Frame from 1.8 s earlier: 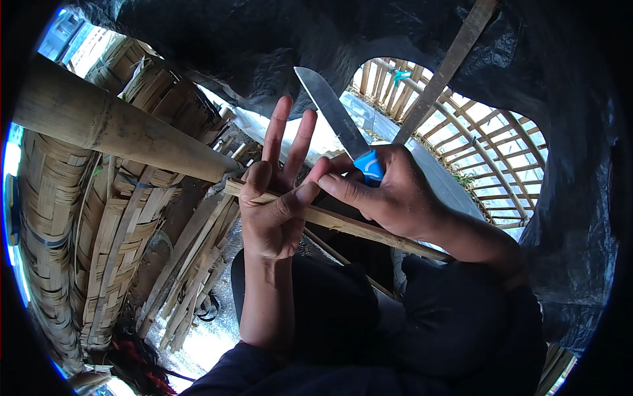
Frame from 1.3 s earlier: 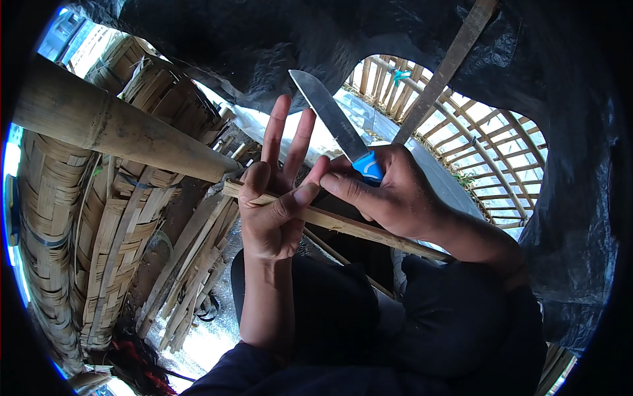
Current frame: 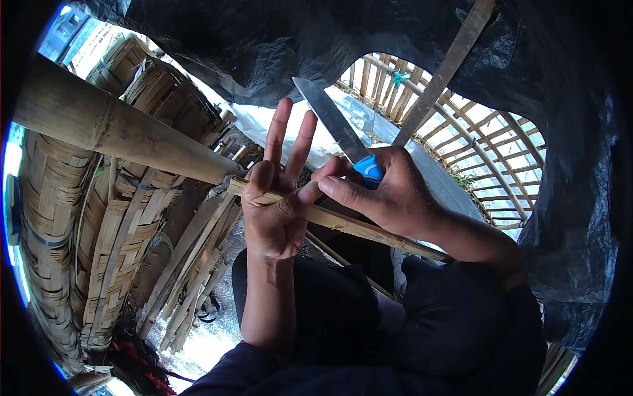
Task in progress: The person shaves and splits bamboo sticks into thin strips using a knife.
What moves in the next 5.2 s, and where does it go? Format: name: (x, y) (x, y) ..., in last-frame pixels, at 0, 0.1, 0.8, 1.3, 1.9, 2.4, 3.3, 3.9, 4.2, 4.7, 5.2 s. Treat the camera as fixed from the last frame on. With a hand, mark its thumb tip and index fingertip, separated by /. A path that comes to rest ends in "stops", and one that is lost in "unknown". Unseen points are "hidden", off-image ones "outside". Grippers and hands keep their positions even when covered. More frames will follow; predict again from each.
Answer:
knife with blue handle: (345, 138) (345, 137) (370, 126) (380, 120) (352, 137) (322, 178) (323, 193) (336, 194) (310, 188) (320, 193) (311, 188)
flat bamboo stick: (336, 221) (336, 221) (310, 193) (319, 192) (308, 234) (309, 230) (332, 209) (349, 212) (342, 207) (332, 207) (337, 205)
left hand: (315, 191)/(280, 195) (312, 194)/(275, 196) (292, 166)/(271, 192) (314, 169)/(289, 193) (276, 210)/(276, 217) (230, 185)/(287, 138) (246, 188)/(280, 168) (265, 206)/(296, 151) (253, 204)/(292, 187) (250, 194)/(286, 198) (262, 193)/(292, 200)
right hand: (330, 188)/(325, 181) (333, 179)/(327, 173) (366, 151)/(364, 153) (391, 140)/(390, 146) (361, 150)/(364, 161) (338, 180)/(329, 197) (339, 195)/(336, 213) (345, 201)/(343, 217) (332, 194)/(325, 213) (335, 197)/(331, 220) (336, 196)/(329, 218)

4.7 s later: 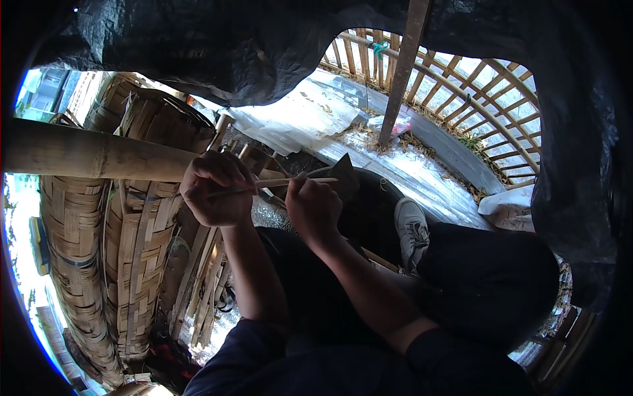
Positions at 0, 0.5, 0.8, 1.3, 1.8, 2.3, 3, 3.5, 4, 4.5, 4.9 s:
knife with blue handle: (287, 174) (279, 171) (270, 176) (296, 173) (298, 176) (303, 175) (300, 179) (270, 177) (287, 173) stops
left hand: (196, 184)/(226, 182) (200, 181)/(229, 183) (184, 180)/(225, 178) (183, 189)/(224, 184) (186, 185)/(225, 184) (208, 164)/(218, 170) (186, 162)/(218, 141) (183, 160)/(212, 182) (178, 160)/(206, 181) stops
right hand: (301, 175)/(304, 197) (303, 174)/(304, 196) (291, 179)/(296, 197) (308, 171)/(310, 190) (310, 175)/(312, 194) (317, 176)/(316, 196) (290, 187)/(301, 189) (278, 187)/(283, 200) (294, 182)/(295, 194) (287, 179)/(287, 194) (289, 179)/(292, 194)

